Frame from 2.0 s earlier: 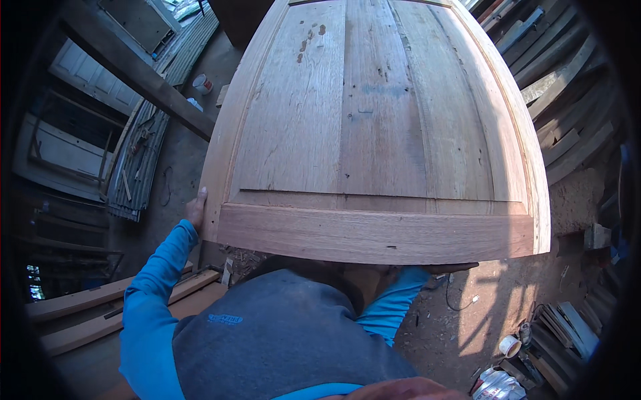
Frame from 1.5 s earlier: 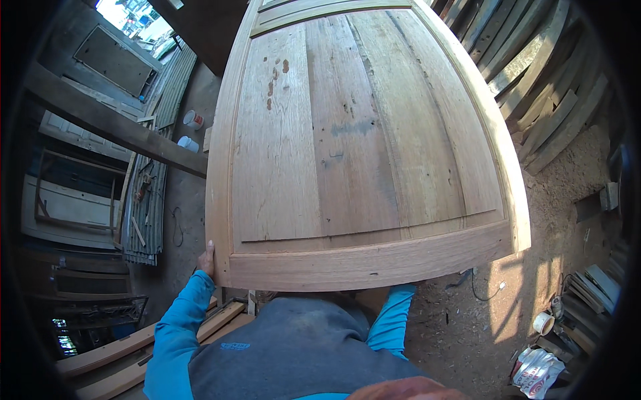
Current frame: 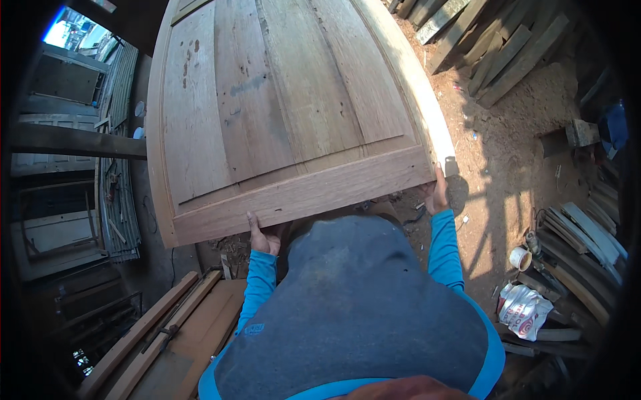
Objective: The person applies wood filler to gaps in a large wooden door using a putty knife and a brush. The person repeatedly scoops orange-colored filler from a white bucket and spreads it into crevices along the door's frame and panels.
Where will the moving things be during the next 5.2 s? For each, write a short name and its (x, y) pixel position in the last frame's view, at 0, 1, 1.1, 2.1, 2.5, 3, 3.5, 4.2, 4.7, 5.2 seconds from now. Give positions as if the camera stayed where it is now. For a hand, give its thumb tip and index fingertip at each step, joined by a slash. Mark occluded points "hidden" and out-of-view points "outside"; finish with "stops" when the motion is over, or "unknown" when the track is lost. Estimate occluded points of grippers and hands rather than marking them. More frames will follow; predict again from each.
large wooden panel door: (280, 85) (278, 144) stops
left hand: (246, 214)/(262, 206) (300, 232)/(303, 225) (302, 233)/(304, 222) (283, 264)/(280, 260) (280, 263)/(276, 258) (288, 274)/(293, 261) (306, 284)/(310, 283) (347, 316)/(353, 314) (330, 336)/(334, 334) (321, 336)/(330, 338)
right hand: (440, 165)/(422, 163) (386, 176)/(363, 157) (374, 184)/(355, 159) (291, 239)/(291, 218) (287, 251)/(287, 231) (342, 260)/(354, 240) (381, 232)/(385, 217) (299, 203)/(290, 182) (300, 206)/(285, 174) (301, 208)/(288, 169)

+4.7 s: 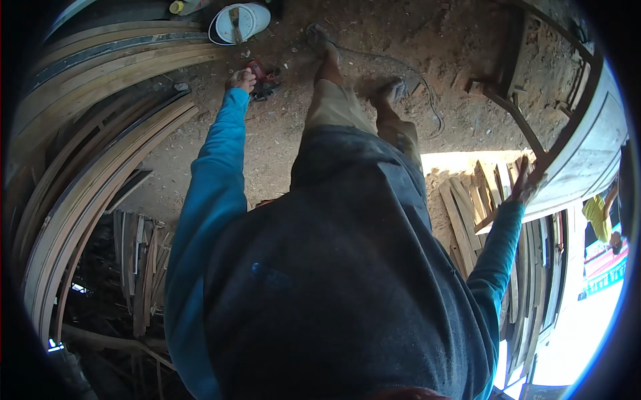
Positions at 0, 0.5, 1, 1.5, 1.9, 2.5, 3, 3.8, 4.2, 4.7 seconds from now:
white plastic filler bucket: (255, 19) (253, 20) (252, 19) (257, 13) (415, 8) (601, 238) (596, 208) (580, 183) (579, 190) (579, 190)
round white bucket lid: (234, 24) (235, 28) (231, 29) (237, 23) outside (604, 255) (605, 233) (603, 193) (602, 207) (602, 207)
putty knife: (235, 24) (236, 29) (233, 28) (238, 24) outside (612, 199) (563, 202) (495, 203) (463, 182) (485, 208)
left hand: (250, 69)/(250, 71) (219, 42)/(217, 54) (216, 36)/(215, 44) (224, 23)/(225, 27) outside unknown
right hand: (526, 159)/(546, 162) (531, 180)/(551, 185) (532, 181)/(549, 187) (513, 160)/(538, 182) (514, 153)/(542, 169) (594, 235)/(603, 241) (596, 225)/(597, 220) (488, 196)/(481, 191) (458, 180)/(449, 178) (479, 207)/(475, 197)

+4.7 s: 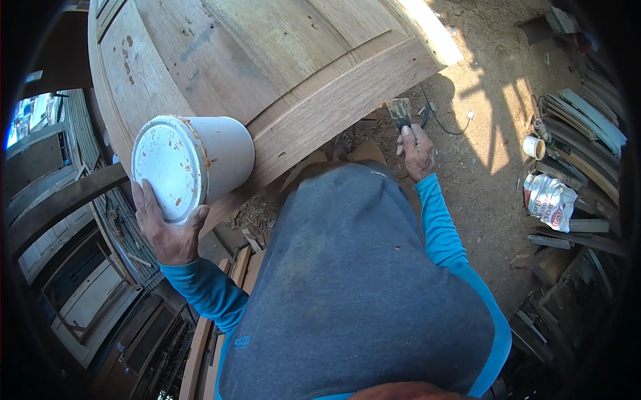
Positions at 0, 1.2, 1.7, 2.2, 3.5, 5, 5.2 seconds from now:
putty knife: (402, 116) (415, 109) (406, 113) (369, 127) (304, 161) (301, 166) (297, 169)
right hand: (406, 129)/(400, 134) (413, 120)/(415, 130) (406, 125)/(410, 134) (372, 140)/(376, 149) (320, 181)/(307, 156) (314, 183)/(305, 162) (312, 185)/(302, 163)

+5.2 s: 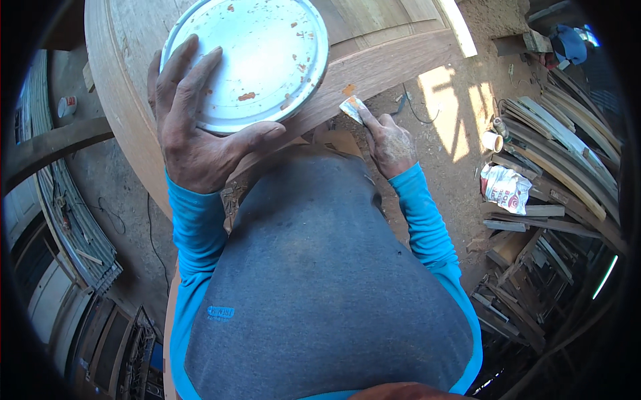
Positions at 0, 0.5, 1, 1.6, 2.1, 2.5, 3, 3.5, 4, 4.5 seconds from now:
putty knife: (355, 110) (411, 97) (438, 69) (446, 78) (433, 79) (454, 64) (447, 58) stops
left hand: (284, 132)/(220, 51) (271, 128)/(211, 56) (206, 49)/(164, 39) (186, 63)/(156, 53) (181, 68)/(154, 57) (179, 70)/(152, 57) (180, 69)/(154, 57) (177, 70)/(153, 57) (171, 71)/(148, 62) (165, 77)/(146, 65)
right hand: (369, 128)/(363, 105) (414, 113)/(409, 97) (431, 83)/(440, 69) (450, 89)/(445, 85) (440, 89)/(432, 86) (457, 73)/(451, 69) (451, 70)/(452, 60) (457, 68)/(456, 58) (451, 71)/(451, 60) (451, 70)/(451, 59)

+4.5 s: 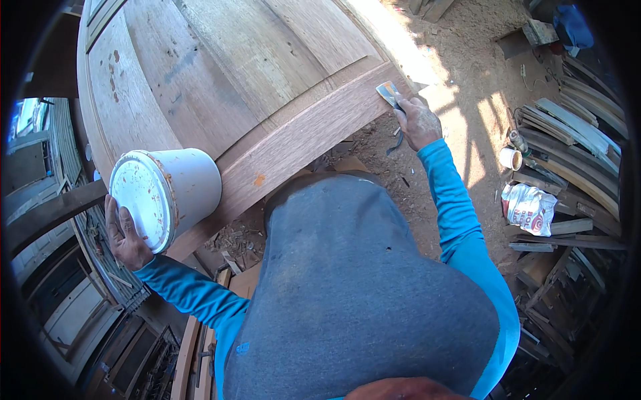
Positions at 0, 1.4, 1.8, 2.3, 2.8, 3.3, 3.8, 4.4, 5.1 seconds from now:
white plastic filler bucket: (192, 188) (192, 188) (192, 188) (222, 153) (216, 142) stops
round white bucket lid: (140, 202) (140, 202) (140, 202) (170, 149) (170, 151) (170, 151) (170, 151) (168, 149) (124, 138)
putty knife: (389, 95) (387, 97) (388, 98) (280, 103) (241, 110) (225, 126) (232, 107) (200, 112) (240, 144)
left hand: (120, 211)/(111, 199) (119, 210)/(111, 198) (119, 212)/(116, 198) (151, 145)/(127, 121) (213, 212)/(169, 141) (207, 201)/(168, 140) (210, 197)/(170, 140) (191, 207)/(152, 146) (125, 174)/(131, 149)
right hand: (397, 115)/(398, 99) (392, 116)/(396, 99) (389, 110)/(392, 92) (285, 119)/(277, 102) (246, 132)/(238, 123) (236, 145)/(230, 120) (240, 131)/(232, 121) (210, 143)/(201, 135) (255, 159)/(231, 130)

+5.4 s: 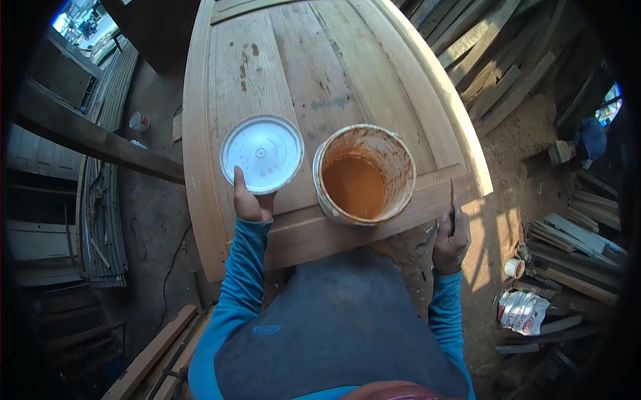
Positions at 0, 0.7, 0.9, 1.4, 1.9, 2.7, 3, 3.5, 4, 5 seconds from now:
round white bucket lid: (261, 154) (260, 151) (252, 160) (243, 167) (264, 153) (362, 162) (369, 170) (332, 166) (341, 168) (344, 168)
putty knife: (452, 203) (350, 185) (349, 187) (346, 190) (397, 169) (446, 197) (477, 200) (468, 187) (464, 195) (470, 195)
left hand: (234, 167)/(253, 152) (252, 174)/(262, 155) (242, 183)/(256, 165) (240, 189)/(243, 170) (256, 184)/(241, 163) (374, 197)/(368, 160) (389, 222)/(385, 172) (309, 153)/(278, 134) (321, 152)/(301, 135) (324, 152)/(305, 133)
right hand: (447, 217)/(453, 198) (358, 170)/(357, 170) (357, 171)/(355, 169) (358, 186)/(359, 185) (417, 177)/(415, 188) (454, 212)/(443, 212) (477, 213)/(473, 206) (472, 206)/(470, 194) (468, 211)/(466, 203) (473, 207)/(474, 196)

